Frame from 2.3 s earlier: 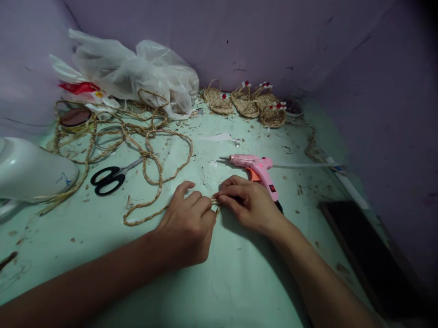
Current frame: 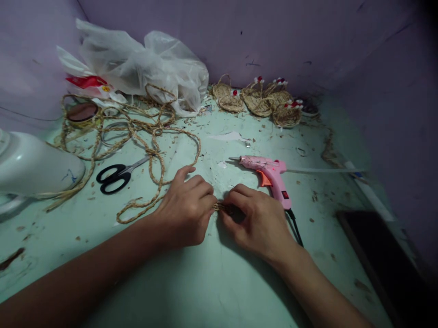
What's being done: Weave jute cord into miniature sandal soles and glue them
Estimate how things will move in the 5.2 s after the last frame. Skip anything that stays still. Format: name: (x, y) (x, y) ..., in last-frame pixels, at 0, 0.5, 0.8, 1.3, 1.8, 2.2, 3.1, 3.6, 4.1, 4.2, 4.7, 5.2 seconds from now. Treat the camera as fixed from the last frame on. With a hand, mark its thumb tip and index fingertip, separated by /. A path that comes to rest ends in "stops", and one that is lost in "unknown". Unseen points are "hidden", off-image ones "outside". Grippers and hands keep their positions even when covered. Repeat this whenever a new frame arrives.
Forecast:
braided jute cord with folded end: (218, 206) (220, 207) (222, 207) (222, 207) (221, 205) (222, 206) (215, 205) (210, 205) (212, 205) (210, 204) (230, 178) (231, 181)
left hand: (213, 207)/(216, 206) (213, 207)/(216, 207) (213, 205)/(215, 207) (212, 207)/(214, 207) (212, 207)/(214, 208) (212, 207)/(214, 208) (213, 211)/(217, 203) (202, 207)/(205, 205) (202, 206)/(205, 205) (204, 205)/(209, 199) (206, 218)/(211, 223) (228, 218)/(228, 219)
right hand: (225, 212)/(225, 213) (232, 214)/(228, 198) (236, 213)/(230, 209) (239, 214)/(234, 194) (233, 211)/(228, 201) (252, 193)/(254, 199) (224, 210)/(219, 203) (224, 211)/(220, 204) (225, 213)/(216, 201) (225, 211)/(216, 203) (236, 197)/(234, 192) (221, 201)/(226, 199)

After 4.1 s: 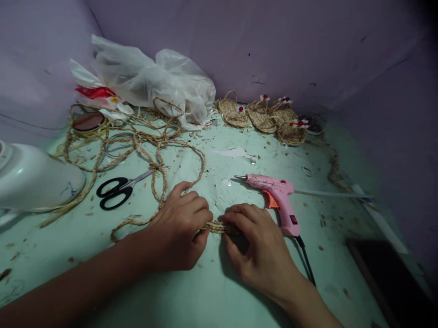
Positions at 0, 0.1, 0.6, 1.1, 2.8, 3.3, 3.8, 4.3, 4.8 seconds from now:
braided jute cord with folded end: (216, 227) (214, 226) (237, 201) (239, 206) (223, 233) (208, 187) (215, 185) (219, 186) (230, 199)
left hand: (206, 227)/(209, 227) (208, 227)/(213, 220) (211, 247)/(217, 253) (236, 249)/(234, 247) (226, 245)/(234, 249) (207, 214)/(206, 220) (208, 210)/(209, 212) (209, 212)/(209, 219) (217, 228)/(215, 237)
right hand: (230, 237)/(220, 223) (230, 235)/(220, 225) (242, 221)/(240, 216) (229, 229)/(234, 225) (217, 219)/(213, 212) (177, 309)/(166, 297) (222, 321)/outside (253, 243)/(244, 239) (212, 227)/(221, 192)

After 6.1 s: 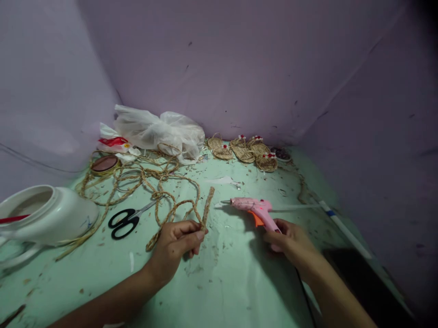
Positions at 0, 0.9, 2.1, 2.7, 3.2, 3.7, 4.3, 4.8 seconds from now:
pink hot glue gun: (257, 208) (261, 233) (255, 238) (255, 238) (258, 239) (261, 240) (262, 239) (266, 238)
right hand: (262, 232)/(260, 231) (261, 259)/(256, 257) (255, 258)/(249, 245) (255, 260)/(250, 247) unknown

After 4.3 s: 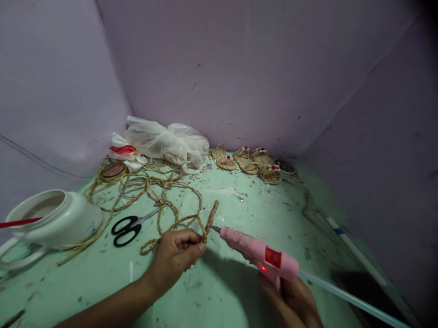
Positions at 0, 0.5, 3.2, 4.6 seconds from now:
braided jute cord with folded end: (210, 220) (212, 222) (200, 178) (207, 227)
pink hot glue gun: (265, 255) (269, 255) (254, 230) (257, 254)
left hand: (207, 245)/(198, 256) (207, 247)/(197, 258) (206, 212)/(212, 221) (202, 249)/(194, 260)
right hand: (261, 277)/(256, 263) (264, 275)/(260, 263) (258, 263)/(254, 248) (258, 281)/(254, 277)

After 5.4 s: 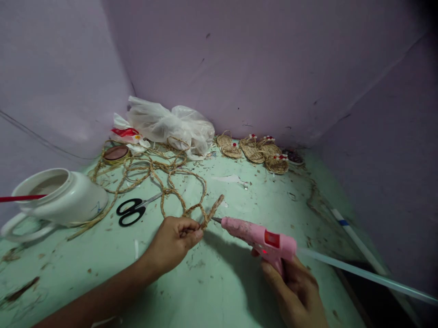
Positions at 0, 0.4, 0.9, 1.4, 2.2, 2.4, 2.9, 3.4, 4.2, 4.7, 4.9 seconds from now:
braided jute cord with folded end: (212, 212) (213, 213) (214, 214) (215, 214) (215, 216) (215, 216) (214, 216) (208, 214) (225, 286) (201, 259) (195, 265)
pink hot glue gun: (264, 239) (266, 237) (272, 236) (268, 235) (276, 231) (276, 229) (276, 224) (260, 194) (249, 201) stops
left hand: (208, 234)/(196, 244) (209, 236)/(195, 245) (208, 237)/(195, 246) (206, 235)/(195, 245) (205, 236)/(193, 246) (206, 235)/(193, 245) (203, 235)/(192, 245) (197, 235)/(186, 244) (187, 318)/(176, 327) (175, 265)/(160, 276) (177, 264)/(157, 272)
right hand: (261, 262)/(260, 271) (263, 261)/(261, 271) (266, 258)/(260, 250) (266, 258)/(260, 256) (270, 251)/(267, 259) (271, 249)/(267, 254) (274, 243)/(267, 244) (258, 200)/(258, 213) (187, 271)/(172, 266) (246, 259)/(223, 239) (219, 264)/(207, 247)

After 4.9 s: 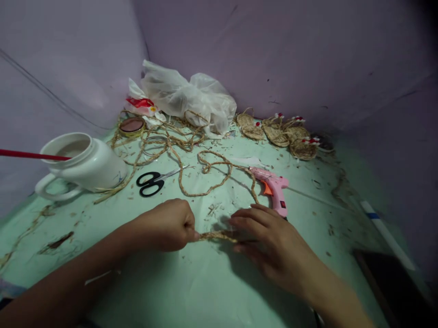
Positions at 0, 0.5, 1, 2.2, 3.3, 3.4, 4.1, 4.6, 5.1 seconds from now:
braided jute cord with folded end: (216, 237) (214, 224) (218, 227) (217, 228) (217, 229) (216, 229) (220, 231) stops
left hand: (197, 235)/(179, 240) (196, 226)/(202, 225) (187, 231)/(194, 238) (196, 227)/(205, 220) (209, 231)/(211, 233) (209, 230)/(211, 233) (215, 232)/(214, 236) stops
right hand: (240, 239)/(228, 223) (239, 225)/(224, 216) (250, 227)/(230, 222) (242, 235)/(234, 232) (227, 237)/(222, 232) (226, 236)/(222, 233) (225, 235)/(222, 234) (229, 240)/(221, 234) (225, 236)/(219, 234)

